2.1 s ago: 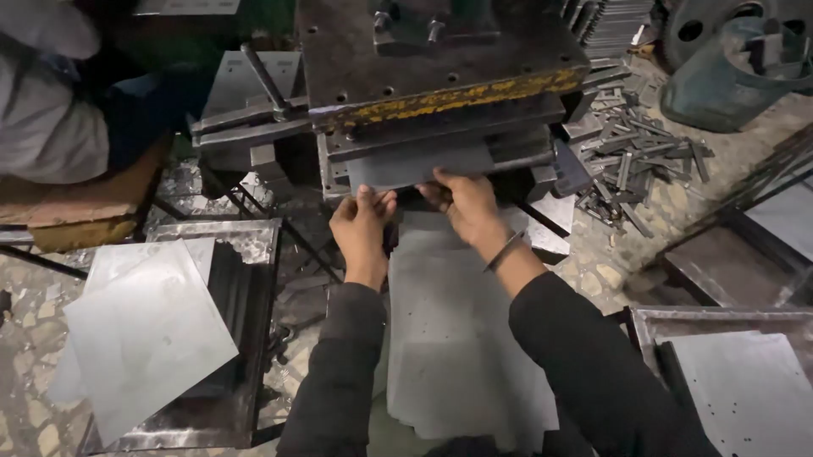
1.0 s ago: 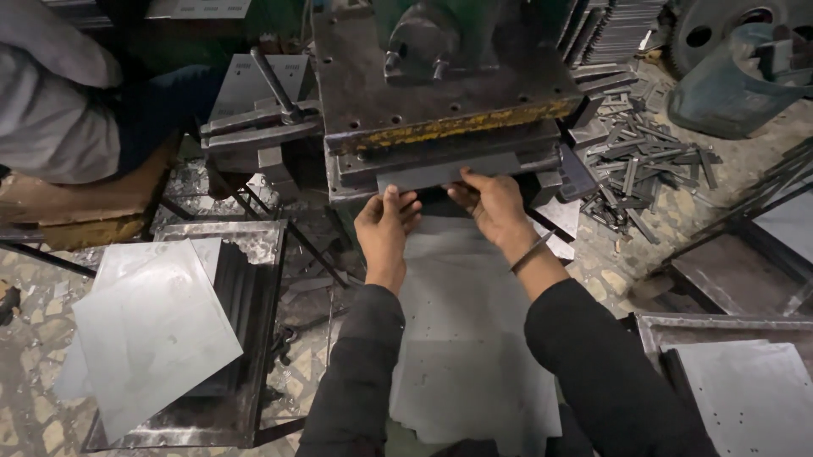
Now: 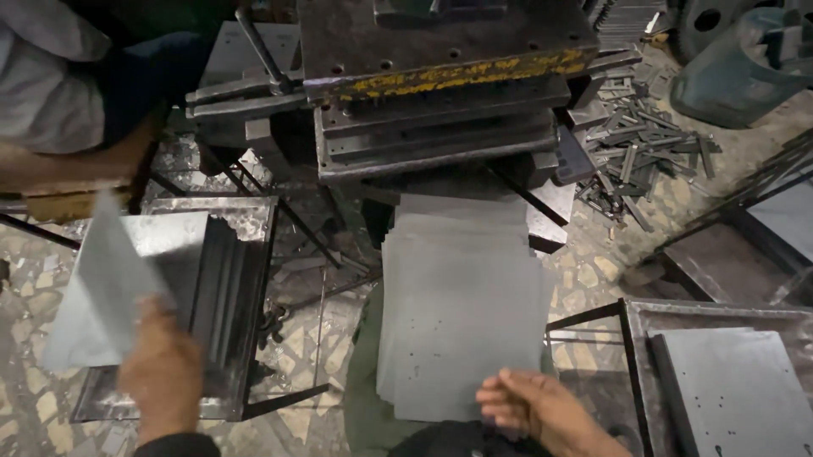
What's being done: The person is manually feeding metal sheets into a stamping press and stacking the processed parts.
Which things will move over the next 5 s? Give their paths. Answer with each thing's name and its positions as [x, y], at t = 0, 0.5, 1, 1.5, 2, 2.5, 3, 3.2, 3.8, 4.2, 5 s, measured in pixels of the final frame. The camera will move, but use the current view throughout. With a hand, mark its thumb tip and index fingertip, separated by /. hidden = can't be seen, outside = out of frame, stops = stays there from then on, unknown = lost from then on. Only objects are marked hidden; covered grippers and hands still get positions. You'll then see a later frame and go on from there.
gray metal sheet: [124, 279] [346, 236] [426, 146] [435, 137] [438, 138] [443, 142] [445, 144] [451, 189] [461, 325] stops
gray metal sheet: [171, 260] [171, 260] [171, 260] [171, 260] [171, 260] [171, 260] [171, 260] [171, 260] [171, 260] [63, 322] [385, 248]
left hand: [163, 333]/[152, 299] [269, 322]/[268, 322] [377, 180]/[384, 189] [379, 160]/[388, 169] [390, 160]/[401, 175] [392, 160]/[405, 175] [398, 173]/[401, 176] [402, 252]/[406, 245] [262, 261]/[233, 245] [215, 327]/[172, 311] [324, 290]/[339, 282]
right hand: [508, 376]/[487, 386] [432, 361]/[422, 337] [453, 163]/[453, 176] [458, 146]/[461, 149] [467, 147]/[470, 151] [467, 143]/[468, 149] [472, 154]/[467, 167] [488, 248]/[477, 269] [529, 377]/[515, 393] [518, 363]/[509, 378] [453, 347]/[441, 337]

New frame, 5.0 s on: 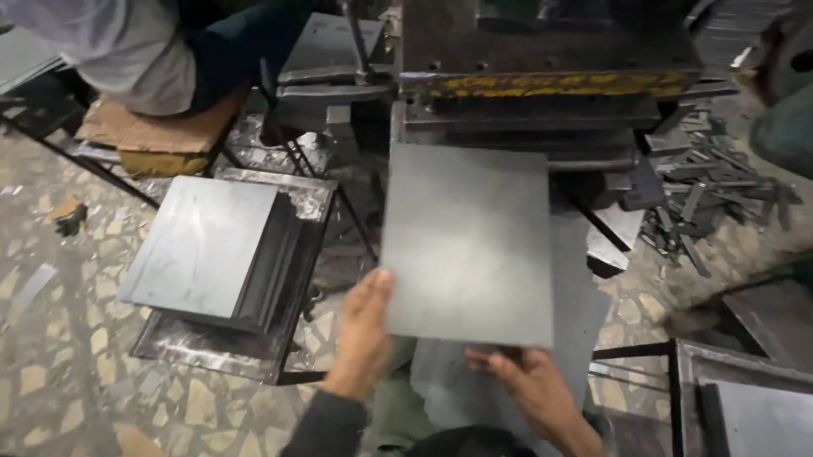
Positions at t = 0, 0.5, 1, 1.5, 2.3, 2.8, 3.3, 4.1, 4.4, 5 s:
gray metal sheet: [467, 244] [509, 152] [512, 151] [520, 149] [526, 174] [517, 343] [517, 343] [549, 359] [535, 338] [535, 338]
gray metal sheet: [203, 245] [203, 245] [203, 245] [203, 245] [203, 245] [203, 245] [203, 245] [203, 245] [203, 245] [222, 270]
left hand: [381, 278]/[394, 273] [437, 172]/[442, 175] [441, 168]/[450, 171] [451, 166]/[457, 170] [458, 190]/[452, 191] [405, 361]/[394, 358] [409, 254]/[416, 256] [488, 257]/[470, 250] [390, 237]/[387, 231] [263, 311]/[243, 285]
right hand: [498, 357]/[484, 345] [516, 168]/[520, 175] [522, 157]/[526, 169] [533, 157]/[538, 168] [544, 191]/[532, 212] [537, 415]/[515, 423] [641, 317]/[632, 308] [671, 276]/[612, 295] [694, 307]/[641, 299] [694, 313]/[659, 311]

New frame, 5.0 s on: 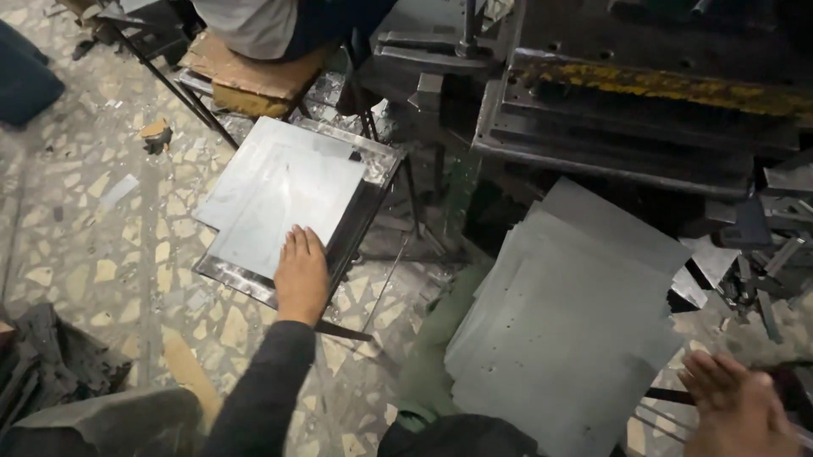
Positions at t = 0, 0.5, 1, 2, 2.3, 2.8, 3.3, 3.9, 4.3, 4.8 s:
gray metal sheet: [290, 209] [489, 224] [624, 159] [648, 158] [647, 159] [632, 164] [586, 323] [597, 336] stops
gray metal sheet: hidden [291, 186] [291, 186] [291, 186] [291, 186] [291, 186] [291, 186] [334, 207] [568, 228] [589, 153]
left hand: [315, 258]/[302, 229] [381, 248]/[383, 239] [518, 170]/[522, 172] [538, 162]/[545, 173] [539, 162]/[541, 167] [529, 173]/[528, 193] [300, 212]/[264, 198] [308, 233]/[310, 222] [479, 229]/[490, 236] [510, 159]/[513, 164]
right hand: [764, 378]/[721, 366] [536, 355]/[528, 328] [612, 185]/[611, 192] [636, 177]/[639, 184] [636, 177]/[637, 181] [628, 164]/[619, 172] [560, 422]/[539, 418] [564, 379]/[536, 382] [553, 324]/[547, 299] [592, 167]/[590, 174]

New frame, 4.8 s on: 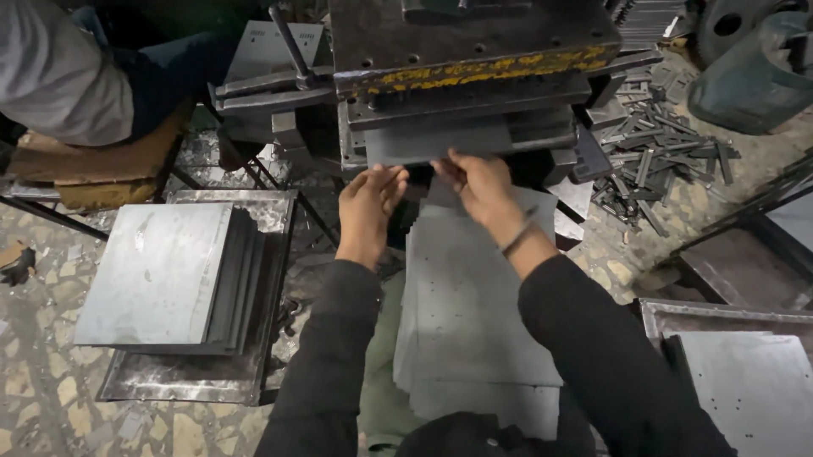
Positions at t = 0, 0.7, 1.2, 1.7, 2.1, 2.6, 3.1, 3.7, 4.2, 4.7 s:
gray metal sheet: [438, 140] [460, 139] [462, 144] [466, 142] [497, 278] [488, 329] stops
gray metal sheet: [158, 273] [158, 273] [158, 273] [158, 273] [158, 273] [158, 273] [191, 270] [441, 185] [439, 144] [459, 140]
left hand: [378, 167]/[384, 170] [396, 161]/[404, 170] [396, 163]/[407, 170] [402, 170]/[408, 172] [423, 353]/[422, 362] [211, 282]/[167, 284] [177, 326]/[162, 323] [373, 212]/[381, 211] [383, 164]/[392, 173] [401, 162]/[415, 170]
right hand: [450, 150]/[451, 156] [471, 146]/[475, 149] [474, 147]/[477, 151] [478, 146]/[479, 154] [521, 358]/[502, 365] [524, 351]/[504, 364] [501, 358]/[483, 370] [479, 235]/[470, 244] [467, 147]/[469, 153] [489, 143]/[489, 145]

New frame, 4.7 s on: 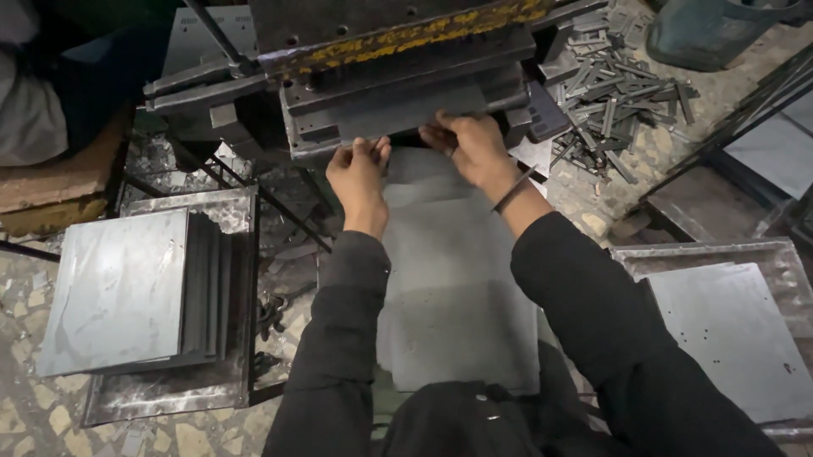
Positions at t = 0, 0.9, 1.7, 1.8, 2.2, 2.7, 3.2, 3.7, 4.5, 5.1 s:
gray metal sheet: [412, 112] [414, 116] [449, 265] [441, 288] stops
gray metal sheet: [117, 291] [117, 291] [117, 291] [117, 291] [117, 291] [126, 287] [49, 310] [46, 350] [5, 365] [280, 204]
left hand: [353, 141]/[369, 148] [356, 138]/[370, 144] [392, 344]/[387, 351] [359, 330]/[352, 340] [178, 305]/[121, 312] [186, 324]/[148, 318] [163, 325]/[139, 308] [70, 323]/outside [130, 320]/[113, 304] [260, 278]/[247, 252]
right hand: [441, 111]/[442, 114] [446, 113]/[449, 112] [489, 360]/[475, 379] [491, 362]/[480, 386] [499, 274]/[474, 291] [491, 256]/[456, 275] [478, 243]/[449, 263] [484, 246]/[460, 267] [471, 267]/[447, 286] [415, 314]/[396, 308]

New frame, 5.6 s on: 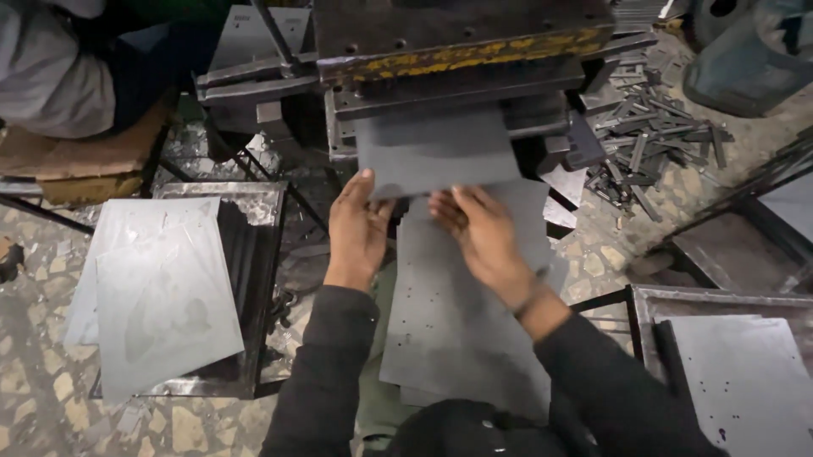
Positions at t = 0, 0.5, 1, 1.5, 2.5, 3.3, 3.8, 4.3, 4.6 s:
gray metal sheet: [436, 150] [435, 128] [446, 131] [466, 128] [470, 132] [513, 311] stops
gray metal sheet: [165, 305] [165, 305] [165, 305] [165, 305] [165, 305] [168, 312] [359, 280] [457, 151] [448, 129]
left hand: [366, 174]/[368, 166] [367, 161]/[373, 162] [376, 158]/[384, 167] [393, 154]/[405, 164] [402, 157]/[412, 173] [247, 340]/[206, 319] [273, 363]/[285, 328] [386, 196]/[386, 194] [380, 162]/[384, 162]
right hand: [455, 185]/[452, 191] [447, 148]/[448, 152] [455, 147]/[458, 153] [489, 141]/[493, 148] [488, 138]/[482, 152] [513, 362]/[489, 382] [461, 379]/[443, 357] [461, 185]/[455, 192] [448, 140]/[448, 147]

